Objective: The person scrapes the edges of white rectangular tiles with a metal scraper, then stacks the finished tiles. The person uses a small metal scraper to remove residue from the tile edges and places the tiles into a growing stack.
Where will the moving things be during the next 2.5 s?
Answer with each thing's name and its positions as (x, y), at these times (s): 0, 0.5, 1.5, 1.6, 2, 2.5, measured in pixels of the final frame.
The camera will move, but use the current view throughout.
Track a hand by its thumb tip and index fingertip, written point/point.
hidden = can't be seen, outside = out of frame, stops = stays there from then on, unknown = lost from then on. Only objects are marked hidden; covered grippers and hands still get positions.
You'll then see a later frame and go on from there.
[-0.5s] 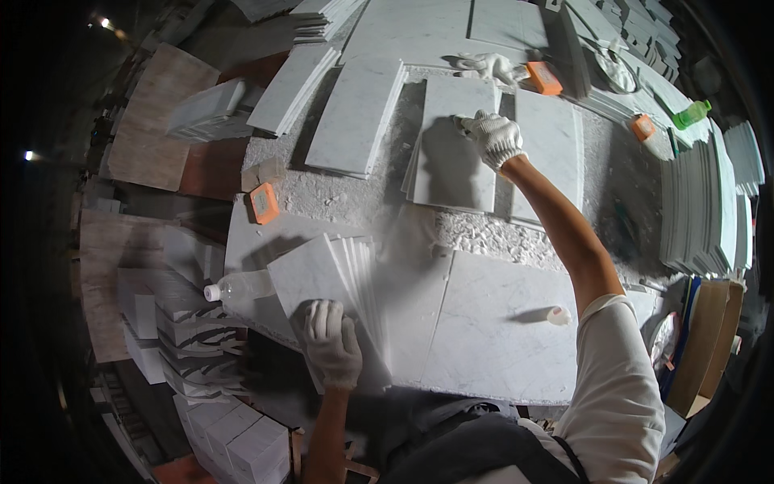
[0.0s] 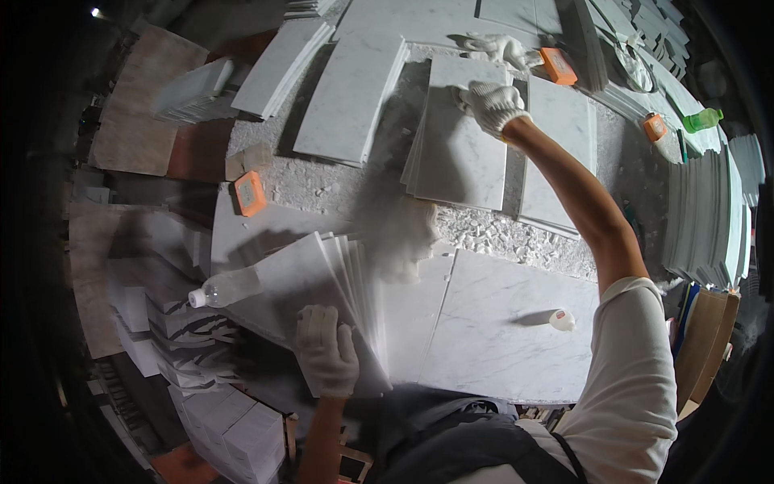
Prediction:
small metal scraper: (461, 98) (566, 149) (600, 331) stops
left hand: (342, 326)/(333, 311) (341, 323)/(331, 309) (351, 330)/(343, 317) (356, 341)/(348, 327) (364, 368)/(362, 342) (339, 375)/(334, 357)
right hand: (467, 101)/(476, 105) (561, 149)/(554, 133) (628, 294)/(637, 290) (627, 299)/(648, 283) (577, 372)/(595, 354) (358, 354)/(352, 341)

